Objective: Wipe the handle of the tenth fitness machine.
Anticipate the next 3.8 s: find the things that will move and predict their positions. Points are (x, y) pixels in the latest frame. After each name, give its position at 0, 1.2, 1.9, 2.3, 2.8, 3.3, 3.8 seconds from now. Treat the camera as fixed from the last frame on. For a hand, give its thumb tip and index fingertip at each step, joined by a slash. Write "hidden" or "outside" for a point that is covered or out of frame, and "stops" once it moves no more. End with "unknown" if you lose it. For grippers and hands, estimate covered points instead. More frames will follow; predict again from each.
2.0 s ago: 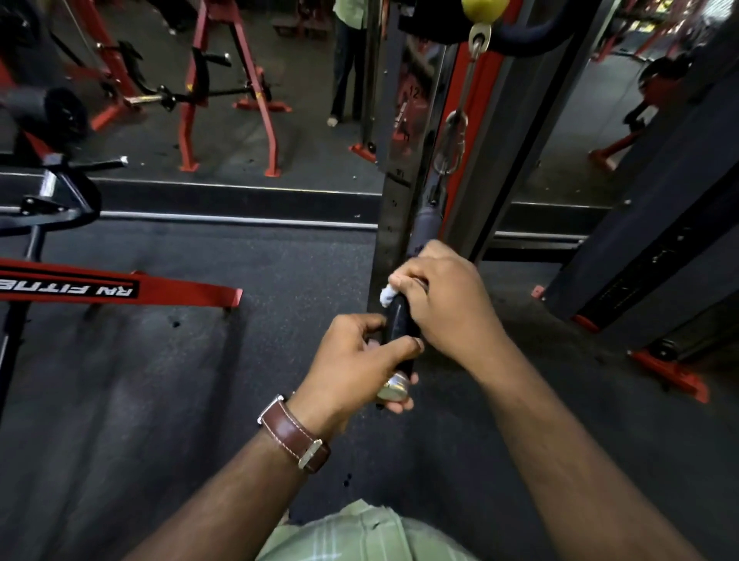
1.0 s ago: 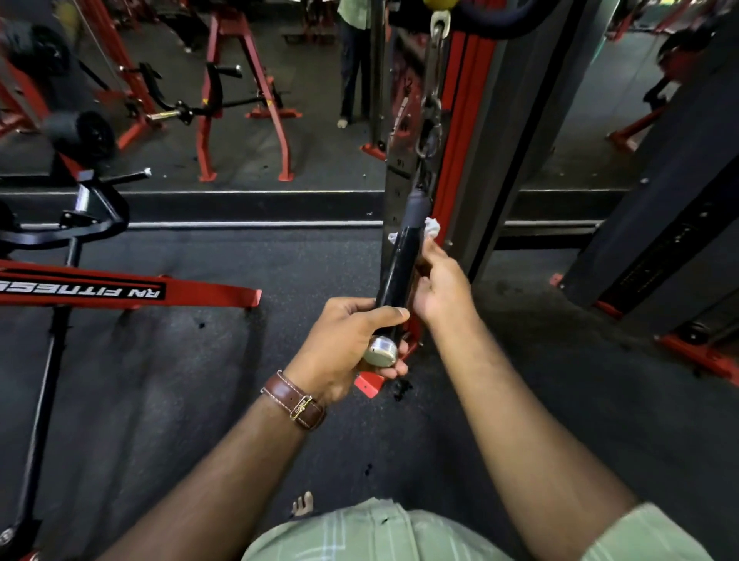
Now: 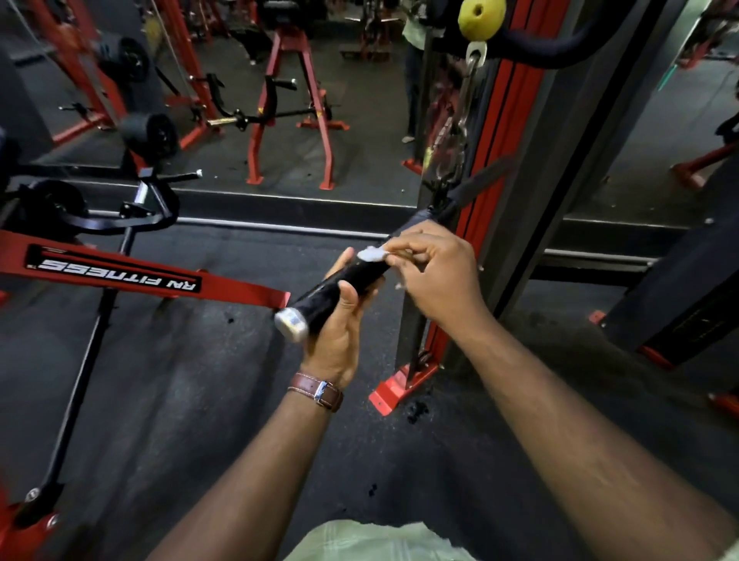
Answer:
black straight cable bar handle: (430, 220) (470, 206) (468, 206) (475, 203) stops
small white wipe: (372, 253) (421, 229) (412, 246) (428, 234) (451, 228) (438, 226) (426, 236)
left hand: (363, 272)/(353, 254) (374, 260)/(370, 258) (365, 262)/(375, 259) (376, 254)/(375, 260) (421, 260)/(392, 252) (400, 251)/(391, 261) (398, 260)/(397, 261)
right hand: (401, 253)/(395, 244) (417, 225)/(412, 231) (432, 243)/(428, 237) (442, 235)/(439, 229) (452, 236)/(456, 226) (444, 233)/(442, 220) (440, 245)/(434, 234)

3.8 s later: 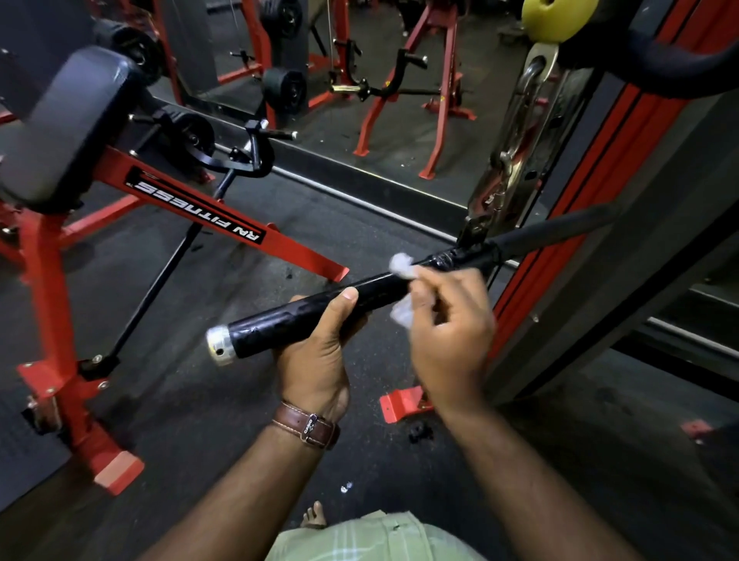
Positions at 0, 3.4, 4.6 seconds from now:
small white wipe: (402, 275) (350, 273) (497, 273)
left hand: (354, 293)/(340, 296) (271, 294)/(339, 281) (453, 306)/(435, 280)
right hand: (415, 291)/(411, 277) (378, 289)/(365, 279) (503, 275)/(508, 259)

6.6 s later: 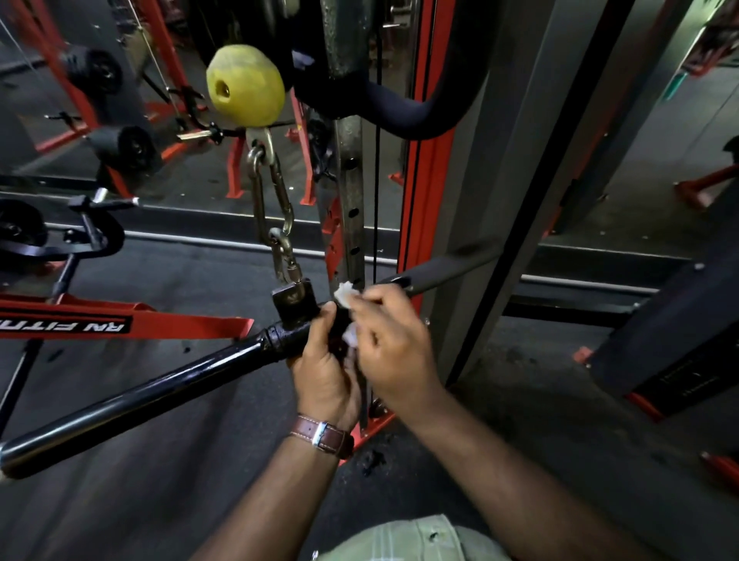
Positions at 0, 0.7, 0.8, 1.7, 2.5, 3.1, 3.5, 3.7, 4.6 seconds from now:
small white wipe: (346, 301) (380, 318) (387, 318) (365, 310) (399, 303) (400, 310) (402, 299) (391, 309) (394, 269)
left hand: (342, 305)/(339, 302) (351, 309)/(339, 303) (351, 311)/(341, 305) (355, 304)/(348, 309) (355, 312)/(343, 312) (350, 308)/(338, 316) (351, 307)/(339, 312) (351, 308)/(340, 315) (373, 290)/(372, 288)
right hand: (361, 311)/(350, 296) (367, 302)/(371, 285) (366, 303)/(369, 288) (380, 314)/(367, 299) (378, 292)/(376, 303) (404, 311)/(398, 309) (407, 306)/(400, 305) (412, 311)/(403, 307) (409, 275)/(398, 260)

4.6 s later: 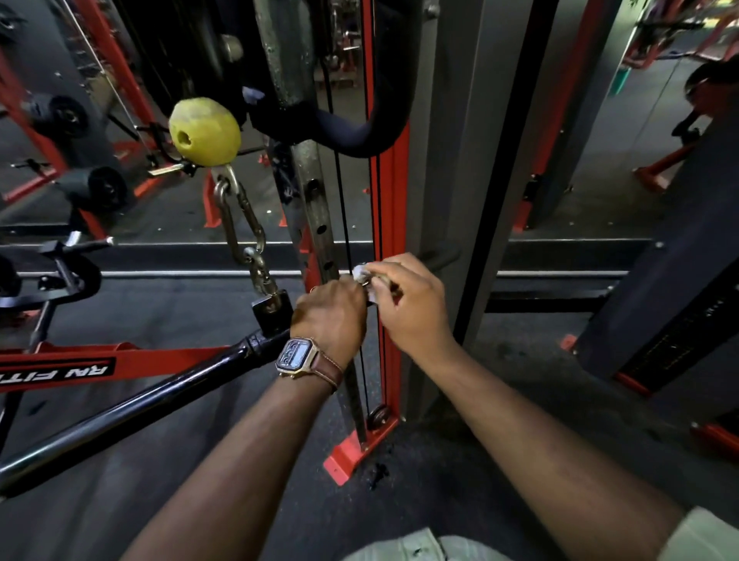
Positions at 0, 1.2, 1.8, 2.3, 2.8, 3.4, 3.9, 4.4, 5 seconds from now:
black straight cable bar handle: (279, 339) (283, 352) (277, 338) (280, 345) (267, 344) (262, 356) (268, 352) (263, 357) (260, 353)
small white wipe: (363, 278) (375, 276) (405, 328) (394, 284) (399, 268) (430, 289) (395, 313) (417, 275) (439, 272)
left hand: (346, 300)/(346, 298) (368, 302)/(360, 300) (386, 319)/(373, 301) (380, 310)/(374, 305) (367, 302)/(365, 305) (368, 307)/(358, 300) (380, 310)/(369, 307) (370, 313)/(362, 309) (362, 309)/(355, 308)
right hand: (377, 282)/(365, 269) (369, 282)/(370, 279) (421, 312)/(421, 302) (418, 288)/(402, 281) (412, 281)/(396, 268) (427, 297)/(436, 286) (390, 313)/(391, 282) (432, 273)/(421, 263) (444, 280)/(438, 264)

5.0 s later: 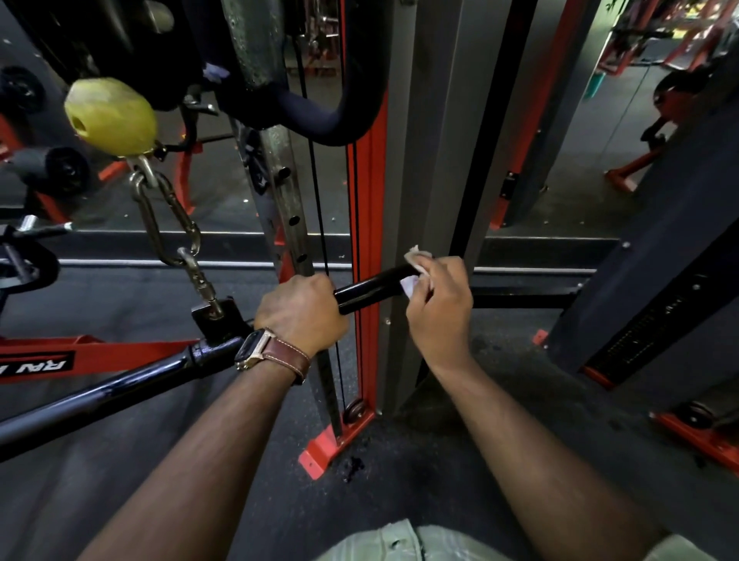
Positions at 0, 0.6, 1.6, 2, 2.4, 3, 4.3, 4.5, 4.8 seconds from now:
black straight cable bar handle: (224, 350) (225, 356) (223, 346) (206, 346) (214, 350) (212, 352) (206, 356) stops
small white wipe: (413, 268) (398, 273) (411, 272) (403, 283) (371, 283) (427, 282) (403, 257) (423, 264) (413, 266)
left hand: (334, 305)/(327, 304) (337, 315)/(335, 309) (369, 307)/(358, 295) (351, 306)/(346, 301) (358, 299)/(347, 296) (361, 318)/(353, 304) (360, 326)/(349, 313) (362, 327)/(349, 313) (365, 333)/(353, 309)
right hand: (418, 276)/(412, 259) (383, 287)/(387, 274) (425, 274)/(414, 265) (412, 279)/(398, 280) (384, 293)/(373, 289) (428, 288)/(434, 280) (423, 267)/(409, 255) (430, 257)/(417, 252) (424, 260)/(413, 260)

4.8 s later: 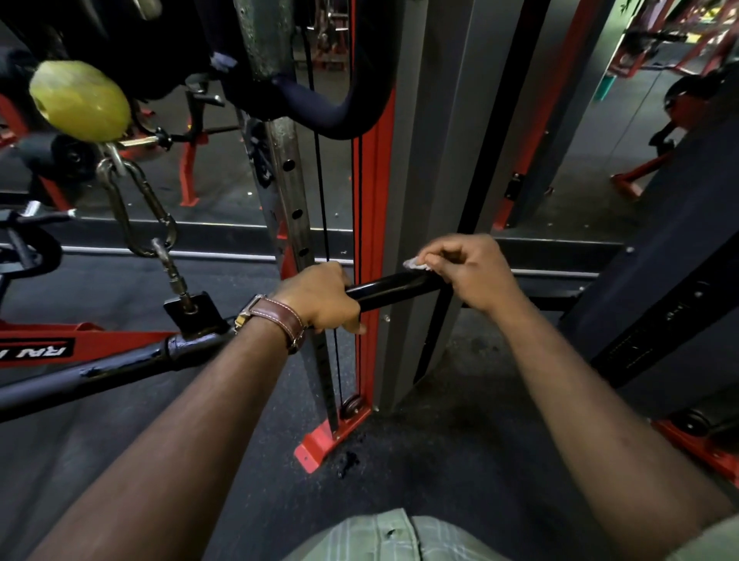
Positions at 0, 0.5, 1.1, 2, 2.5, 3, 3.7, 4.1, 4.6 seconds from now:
black straight cable bar handle: (201, 345) (209, 345) (204, 352) (196, 344) (203, 338) (230, 321) (269, 325) stops
small white wipe: (416, 264) (414, 289) (421, 260) (405, 271) (386, 257) (369, 147) (326, 87) (312, 96) (307, 82)
left hand: (365, 328)/(354, 304) (364, 312)/(352, 296) (364, 317)/(352, 299) (349, 304)/(343, 285) (370, 294)/(353, 285) (391, 276)/(369, 259) (381, 80)/(342, 68) (378, 80)/(354, 73) (396, 74)/(367, 69)
right hand: (427, 258)/(416, 258) (414, 292)/(418, 280) (422, 278)/(418, 265) (400, 280)/(399, 267) (395, 256)/(395, 242) (376, 134)/(374, 117) (314, 92)/(315, 77) (315, 99)/(314, 88) (311, 95)/(317, 80)

